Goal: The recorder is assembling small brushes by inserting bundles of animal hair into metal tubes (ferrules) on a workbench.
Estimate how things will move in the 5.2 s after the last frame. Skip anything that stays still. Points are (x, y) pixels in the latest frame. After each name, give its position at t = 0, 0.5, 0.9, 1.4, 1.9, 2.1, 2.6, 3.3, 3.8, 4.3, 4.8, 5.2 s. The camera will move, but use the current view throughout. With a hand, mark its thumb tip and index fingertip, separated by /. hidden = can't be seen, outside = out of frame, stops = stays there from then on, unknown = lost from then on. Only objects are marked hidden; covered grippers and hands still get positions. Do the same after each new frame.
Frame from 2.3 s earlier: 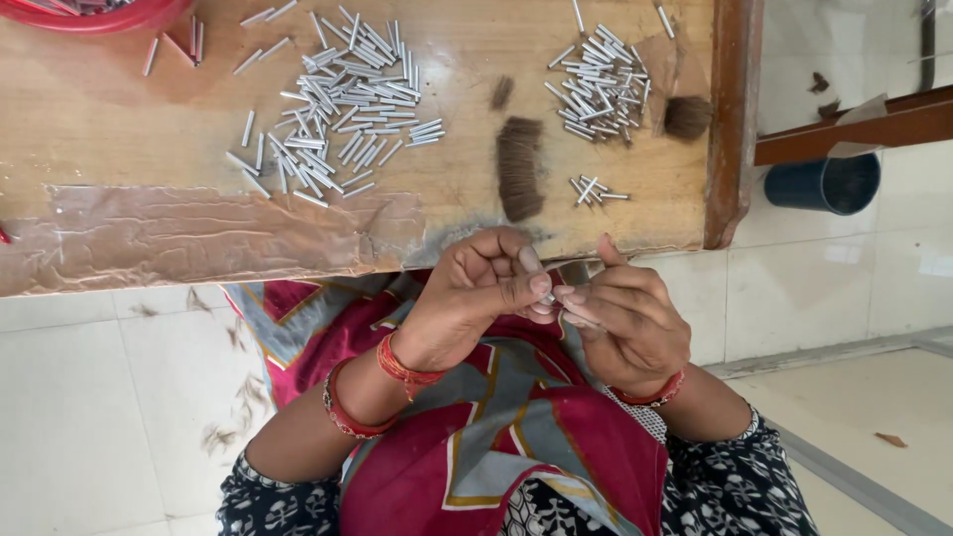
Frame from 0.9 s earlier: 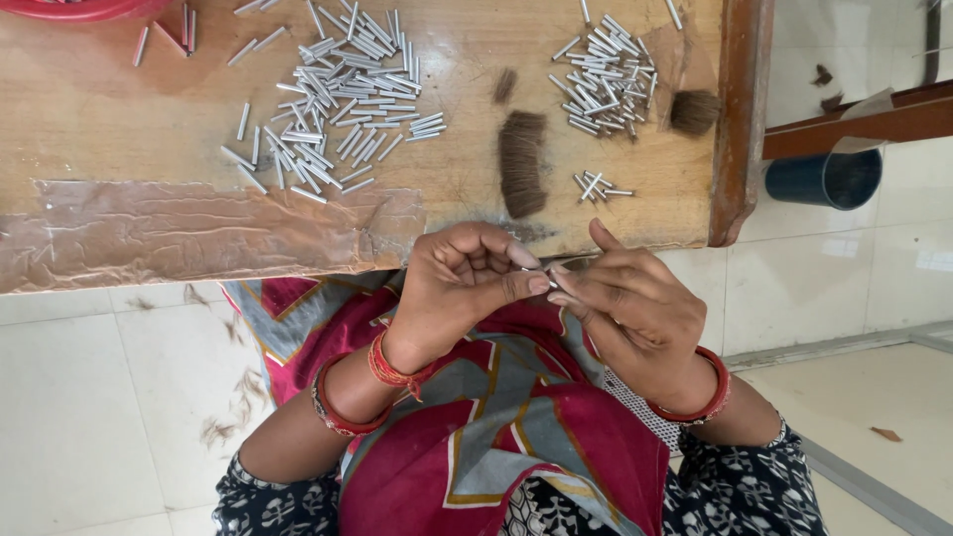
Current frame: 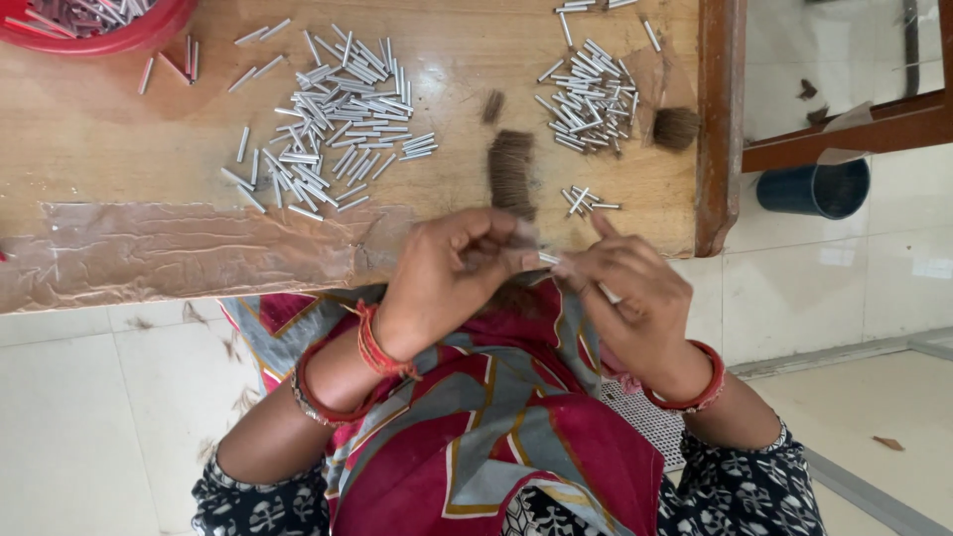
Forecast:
silver metal ferrule: hidden hidden hidden hidden hidden hidden hidden hidden (525, 236) (536, 306) (534, 280) (538, 288)
small tuft of brown hair: hidden hidden hidden (531, 248) (521, 259) (519, 265) (525, 283) (534, 281) (539, 286) (542, 306) (540, 283) (545, 292)
left hand: (526, 259)/(522, 238) (509, 215)/(516, 198) (517, 230)/(527, 168) (527, 240)/(539, 169) (510, 230)/(507, 187) (482, 254)/(474, 231) (512, 292)/(509, 283) (447, 175)/(441, 176) (515, 256)/(531, 228) (518, 290)/(516, 278) (515, 275)/(511, 264) (519, 287)/(513, 269)
right hand: (569, 273)/(558, 261) (573, 259)/(532, 239) (547, 271)/(533, 254) (545, 268)/(536, 259) (541, 276)/(531, 253) (543, 281)/(530, 262) (542, 301)/(536, 288) (565, 284)/(552, 268) (566, 292)/(554, 279) (550, 307)/(551, 295) (556, 288)/(548, 271) (541, 309)/(547, 264)

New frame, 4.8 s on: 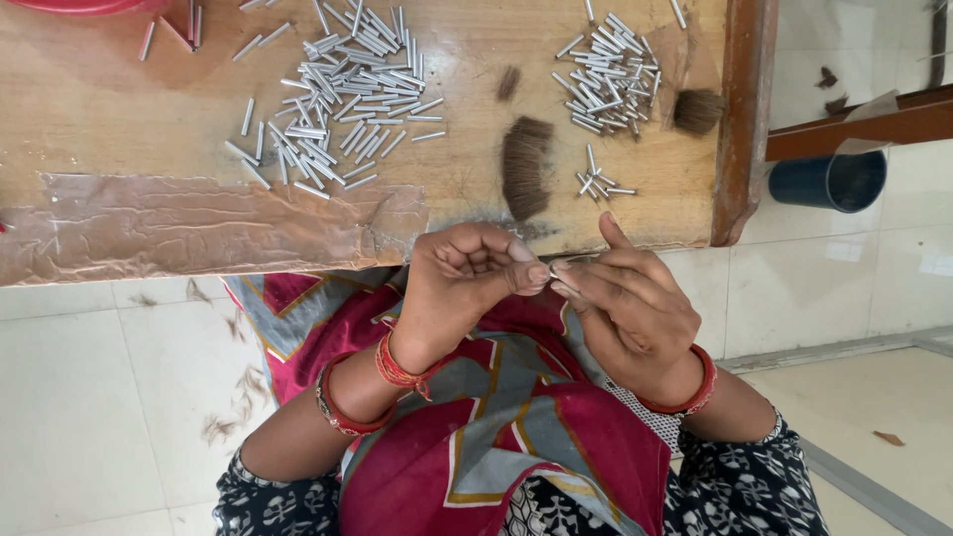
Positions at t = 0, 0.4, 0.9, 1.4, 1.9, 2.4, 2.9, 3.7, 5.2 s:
silver metal ferrule: (549, 274) (554, 282) (555, 297) (554, 265) hidden hidden hidden hidden hidden
small tuft of brown hair: (555, 277) (561, 287) (561, 299) (565, 268) hidden hidden hidden hidden hidden
small tuft of brown hair: hidden hidden hidden hidden hidden hidden hidden (542, 244) (529, 269)
left hand: (530, 267)/(526, 256) (534, 280)/(528, 262) (535, 289)/(530, 277) (535, 267)/(531, 256) (526, 212)/(531, 195) (509, 266)/(507, 183) (529, 205)/(546, 160) (532, 216)/(555, 131) (521, 281)/(515, 264)
right hand: (572, 283)/(565, 265) (556, 303)/(565, 258) (572, 308)/(557, 281) (577, 276)/(561, 261) (578, 263)/(548, 238) (637, 301)/(595, 166) (593, 258)/(557, 240) (555, 258)/(548, 242) (547, 287)/(543, 273)

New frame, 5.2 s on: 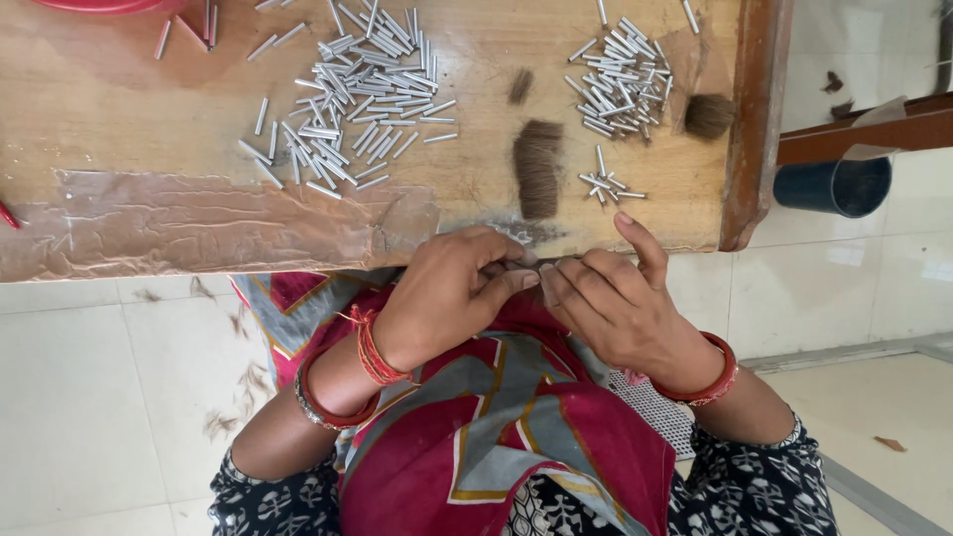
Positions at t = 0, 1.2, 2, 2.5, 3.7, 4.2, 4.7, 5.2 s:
silver metal ferrule: (441, 138) (510, 191) (555, 293) (554, 274) (588, 221) hidden hidden hidden
small tuft of brown hair: (538, 268) (555, 277) (561, 294) (559, 278) (601, 227) hidden hidden hidden
left hand: (529, 280)/(523, 262) (495, 196)/(492, 175) (538, 278)/(540, 272) (535, 264)/(532, 253) (540, 231)/(541, 207) (526, 196)/(544, 178) (541, 217)/(562, 146) (543, 214)/(562, 147)
right hand: (554, 287)/(551, 272) (583, 278)/(573, 264) (567, 298)/(567, 282) (573, 284)/(567, 264) (609, 233)/(600, 218) (597, 246)/(555, 223) (566, 249)/(557, 236) (572, 266)/(562, 251)

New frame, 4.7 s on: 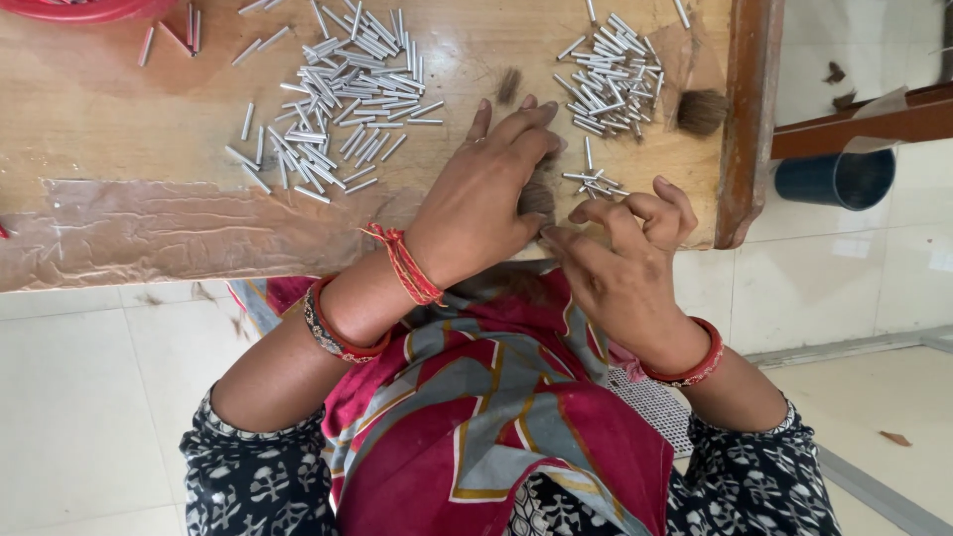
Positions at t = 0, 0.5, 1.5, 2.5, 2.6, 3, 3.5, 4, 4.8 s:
silver metal ferrule: (426, 122) (426, 122) (426, 122) (517, 191) (526, 199) (557, 293) (559, 275) (556, 282) (564, 238)
small tuft of brown hair: (542, 232) (541, 246) (541, 264) (556, 270) (555, 270) (563, 290) (564, 278) (565, 284) (578, 242)
left hand: (534, 216)/(553, 144) (535, 213)/(553, 146) (531, 275)/(522, 267) (462, 150)/(462, 131) (504, 207)/(513, 183) (542, 273)/(543, 264) (538, 267)/(526, 248) (537, 276)/(532, 261) (541, 241)/(539, 230)
right hand: (560, 248)/(550, 236) (566, 265)/(555, 250) (556, 281)/(554, 272) (584, 276)/(576, 260) (586, 278)/(574, 264) (576, 294)/(578, 282) (569, 282)/(568, 264) (559, 288)/(562, 256) (588, 250)/(580, 233)

